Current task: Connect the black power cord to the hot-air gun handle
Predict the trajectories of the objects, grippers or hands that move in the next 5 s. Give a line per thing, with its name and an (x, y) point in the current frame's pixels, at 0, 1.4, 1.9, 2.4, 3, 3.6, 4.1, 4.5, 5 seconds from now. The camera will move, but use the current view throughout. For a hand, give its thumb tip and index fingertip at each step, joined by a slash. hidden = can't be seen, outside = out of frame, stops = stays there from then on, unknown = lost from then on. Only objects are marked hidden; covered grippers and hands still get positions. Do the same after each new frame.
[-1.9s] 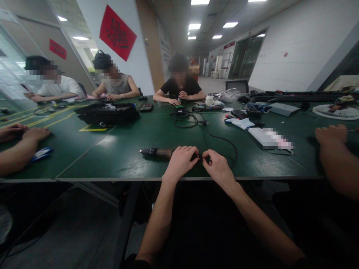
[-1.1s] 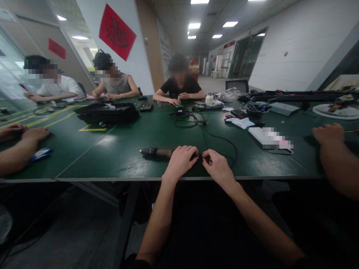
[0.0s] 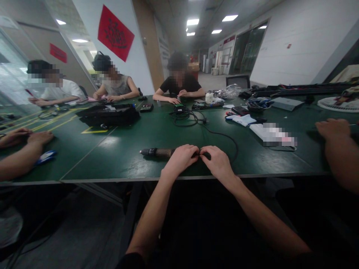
brown and black hot-air gun handle: (168, 153) (113, 147) (161, 140) (178, 142) (171, 145) (171, 150) stops
black power cord: (226, 135) (174, 135) (214, 134) (228, 129) (230, 135) stops
left hand: (197, 156)/(198, 155) (145, 140)/(143, 139) (186, 143)/(186, 143) (207, 148)/(209, 147) (191, 150)/(198, 142) (198, 152)/(200, 147) (199, 153)/(199, 150) stops

